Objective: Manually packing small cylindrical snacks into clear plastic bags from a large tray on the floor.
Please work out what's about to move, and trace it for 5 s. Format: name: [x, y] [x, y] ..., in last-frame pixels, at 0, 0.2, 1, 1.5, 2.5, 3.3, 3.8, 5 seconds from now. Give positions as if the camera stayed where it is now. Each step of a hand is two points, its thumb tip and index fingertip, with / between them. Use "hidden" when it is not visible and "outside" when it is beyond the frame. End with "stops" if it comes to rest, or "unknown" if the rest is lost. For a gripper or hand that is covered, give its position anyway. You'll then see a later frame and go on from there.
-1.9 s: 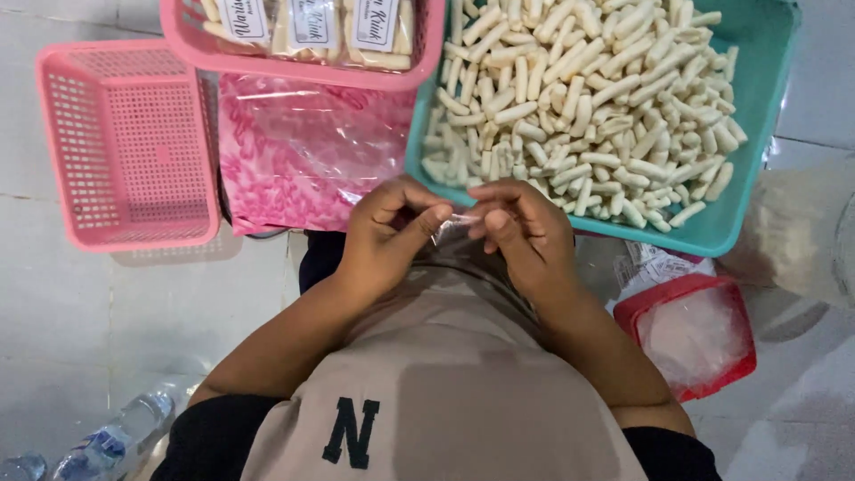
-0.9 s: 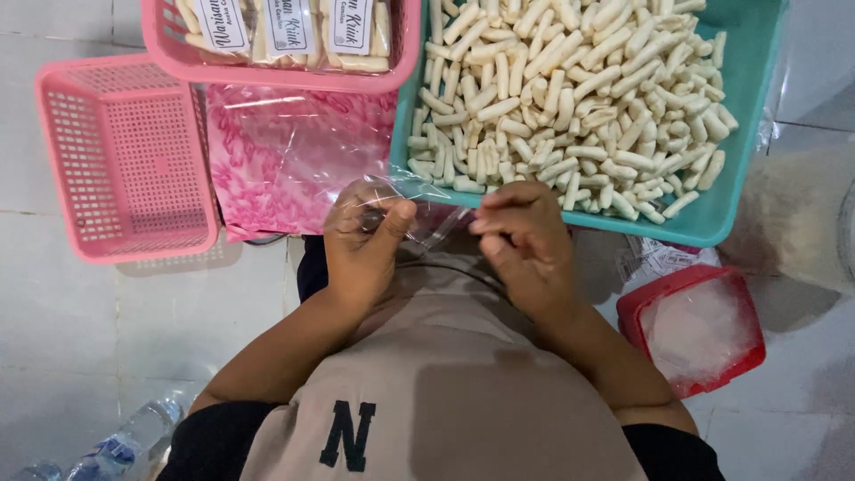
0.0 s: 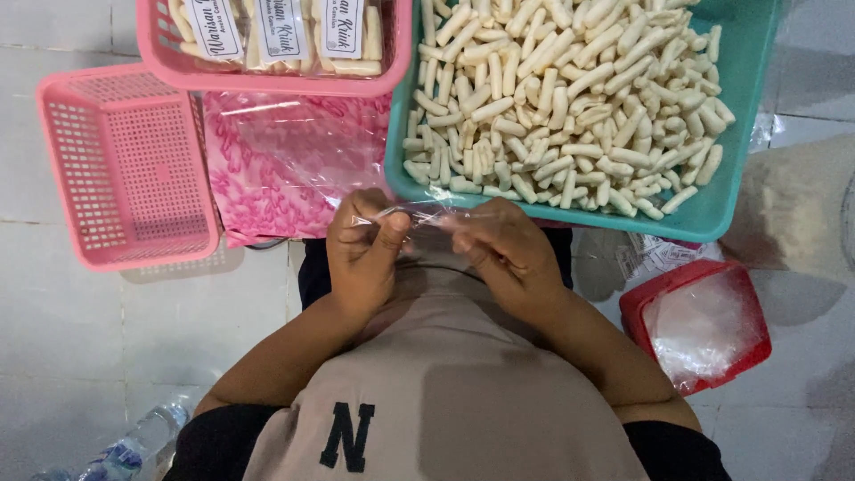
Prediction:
small clear plastic snack bag: [417, 224] [409, 227] [415, 226] [480, 222] [445, 184] [450, 171] [470, 150] [474, 142]
metal spoon: hidden hidden hidden hidden hidden [675, 176] [686, 176] [722, 159]
left hand: [404, 212]/[394, 224] [407, 244]/[391, 182] [397, 225]/[402, 140] [437, 177]/[424, 179] [400, 142]/[398, 140] [416, 142]/[413, 139] [422, 102]/[425, 110] [414, 107]/[423, 103]
right hand: [463, 241]/[443, 213] [462, 249]/[452, 199] [473, 254]/[448, 206] [554, 257]/[543, 221] [689, 212]/[681, 199] [732, 193]/[748, 180] [751, 179]/[747, 154] [795, 150]/[815, 126]

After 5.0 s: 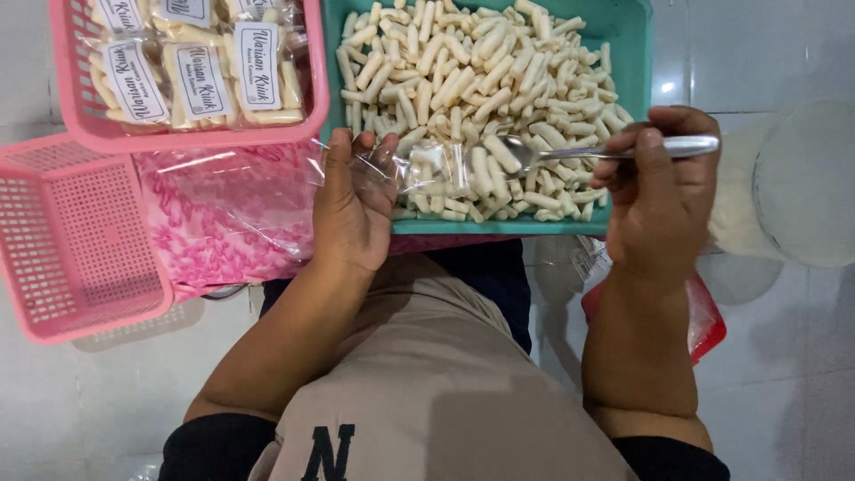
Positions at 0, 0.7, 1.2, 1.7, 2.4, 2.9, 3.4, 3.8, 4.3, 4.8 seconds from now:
small clear plastic snack bag: [398, 167] [399, 160] [409, 162] [401, 156] [411, 130] [430, 126] [424, 141] [419, 152] [457, 168] [439, 177]
metal spoon: [604, 152] [642, 161] [583, 162] [586, 147] [514, 111] [561, 165] [539, 166] [501, 186] [532, 197] [498, 211]
left hand: [336, 144]/[347, 139] [328, 125]/[345, 129] [337, 121]/[352, 124] [332, 119]/[345, 120] [352, 91]/[373, 107] [363, 89]/[388, 110] [372, 96]/[403, 110] [395, 105]/[429, 129] [415, 136]/[438, 174] [429, 150]/[480, 169]
right hand: [654, 137]/[666, 115] [688, 176]/[694, 166] [627, 152]/[635, 138] [647, 133]/[654, 118] [579, 101]/[591, 65] [608, 172]/[627, 147] [611, 204]/[613, 187] [545, 212]/[553, 197] [556, 230]/[555, 220] [508, 245]/[516, 244]

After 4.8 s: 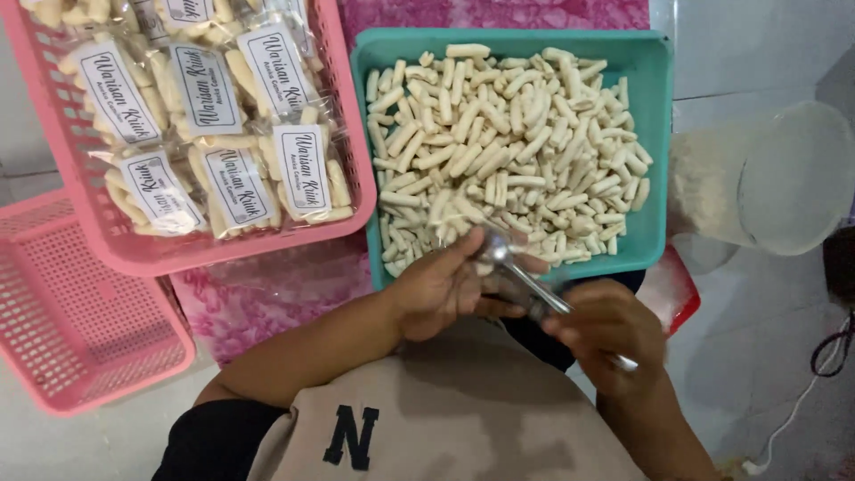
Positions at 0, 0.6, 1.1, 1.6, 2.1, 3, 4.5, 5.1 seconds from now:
small clear plastic snack bag: [484, 251] [498, 262] [499, 254] [466, 225] [451, 216] [466, 218] [453, 207] [463, 216]
metal spoon: [550, 299] [567, 320] [628, 319] [659, 201] [600, 188] [611, 248] [696, 195] [701, 275]
left hand: [475, 227]/[524, 238] [502, 247]/[553, 245] [446, 207]/[478, 191] [396, 201]/[420, 181] [362, 195]/[402, 170] [391, 195]/[422, 175] [376, 191]/[406, 166] [387, 194]/[423, 175]
right hand: [562, 336]/[573, 342] [555, 321]/[548, 314] [650, 378]/[630, 355] [660, 193]/[679, 176] [655, 179]/[638, 166] [665, 250]/[667, 248] [777, 188]/[784, 174] [779, 334]/[806, 321]

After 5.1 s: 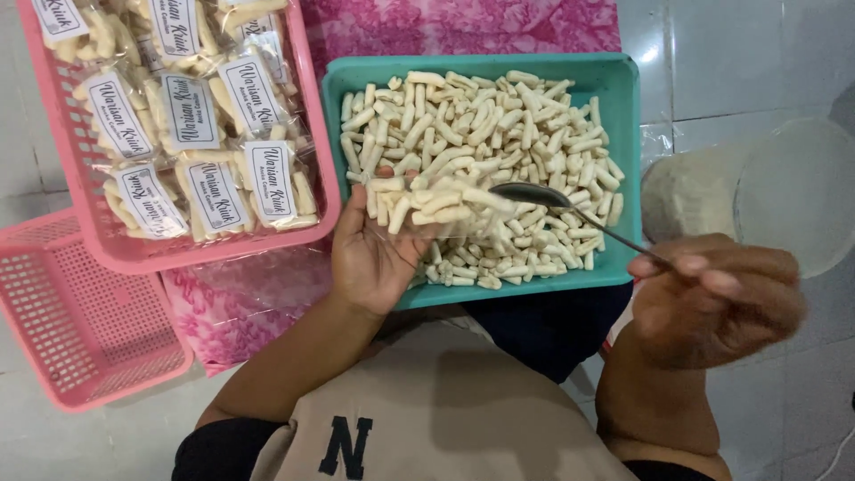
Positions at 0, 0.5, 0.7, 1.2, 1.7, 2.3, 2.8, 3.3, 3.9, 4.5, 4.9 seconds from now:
small clear plastic snack bag: [427, 207] [434, 228] [433, 231] [419, 220] [431, 248] [476, 265] [478, 265] [471, 260] [479, 263] [474, 269] [470, 276]
metal spoon: [621, 239] [544, 275] [544, 281] [633, 293] [512, 285] [525, 278] stops
left hand: [355, 189]/[387, 170] [382, 190]/[406, 175] [377, 187]/[409, 172] [361, 190]/[408, 176] [393, 234]/[428, 209] [448, 288]/[441, 236] [443, 299]/[433, 266] [455, 298]/[443, 261] [442, 284]/[439, 253] [457, 302]/[450, 258] [457, 300]/[458, 269]
right hand: [698, 293]/[722, 278] [598, 308]/[602, 298] [598, 309]/[597, 309] [701, 359]/[708, 351] [511, 312]/[499, 307] [513, 287]/[537, 264] [535, 269]/[552, 233] [492, 279]/[499, 246] [512, 272]/[520, 216] [479, 288]/[487, 268] [471, 285]/[486, 241]

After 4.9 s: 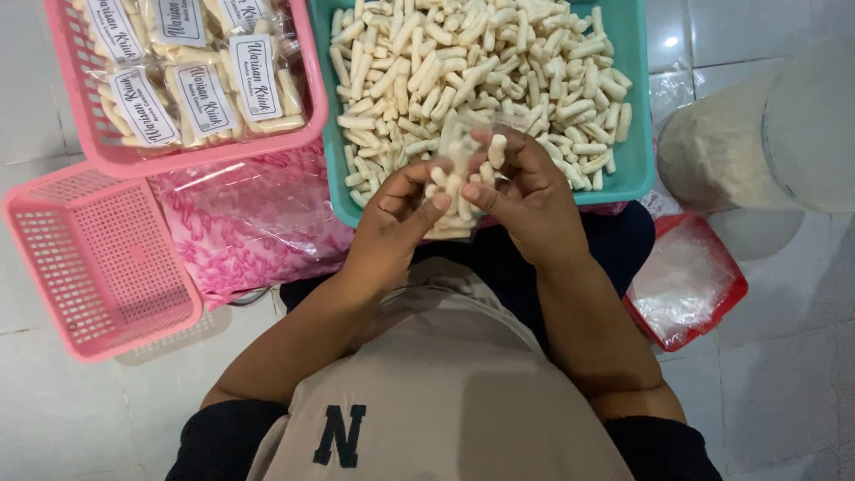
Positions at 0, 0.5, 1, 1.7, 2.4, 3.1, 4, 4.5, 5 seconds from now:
small clear plastic snack bag: [462, 176] [458, 168] [421, 145] [421, 154] [426, 158] [449, 144] [450, 159] [445, 196] [442, 199]
left hand: [448, 196]/[449, 168] [448, 185]/[446, 166] [428, 170]/[418, 153] [436, 176]/[429, 142] [443, 177]/[432, 146] [435, 149]/[434, 133] [433, 163]/[445, 150] [433, 178]/[446, 188] [422, 170]/[442, 156]
right hand: [465, 189]/[478, 142] [466, 187]/[464, 162] [457, 207]/[460, 159] [456, 206]/[462, 181] [474, 178]/[466, 155] [467, 139]/[467, 112] [473, 159]/[476, 152] [490, 150]/[491, 118] [471, 169]/[501, 113]

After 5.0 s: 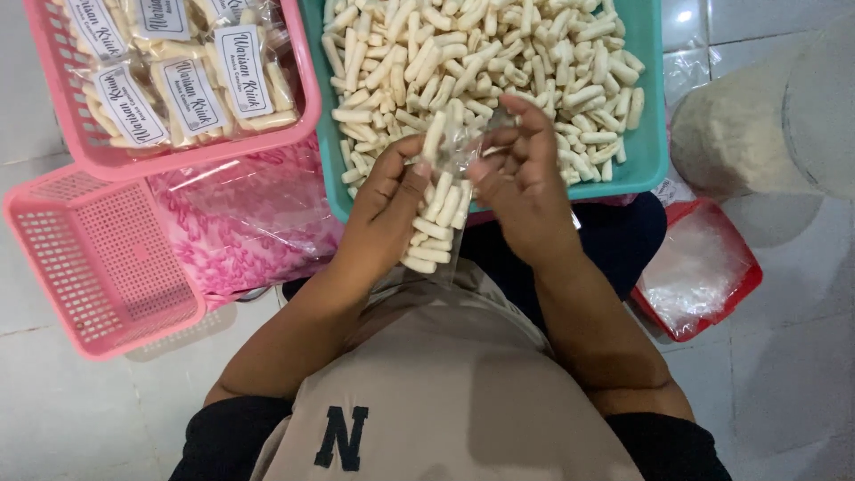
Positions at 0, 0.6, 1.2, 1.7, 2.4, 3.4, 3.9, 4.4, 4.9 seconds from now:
small clear plastic snack bag: [444, 194] [459, 184] [460, 170] [458, 176] [448, 184] [455, 173] [465, 170] [474, 182] [457, 187]
left hand: [421, 163]/[443, 147] [444, 184]/[447, 187] [457, 200]/[453, 165] [448, 184]/[444, 149] [434, 176]/[430, 140] [406, 166]/[423, 138] [438, 179]/[418, 140] [459, 206]/[444, 154] [431, 188]/[446, 171]
right hand: [474, 162]/[507, 99] [470, 177]/[452, 156] [476, 175]/[519, 92] [474, 186]/[503, 118] [462, 200]/[481, 138] [452, 206]/[482, 139] [483, 173]/[481, 151] [466, 210]/[475, 171] [467, 206]/[473, 185]

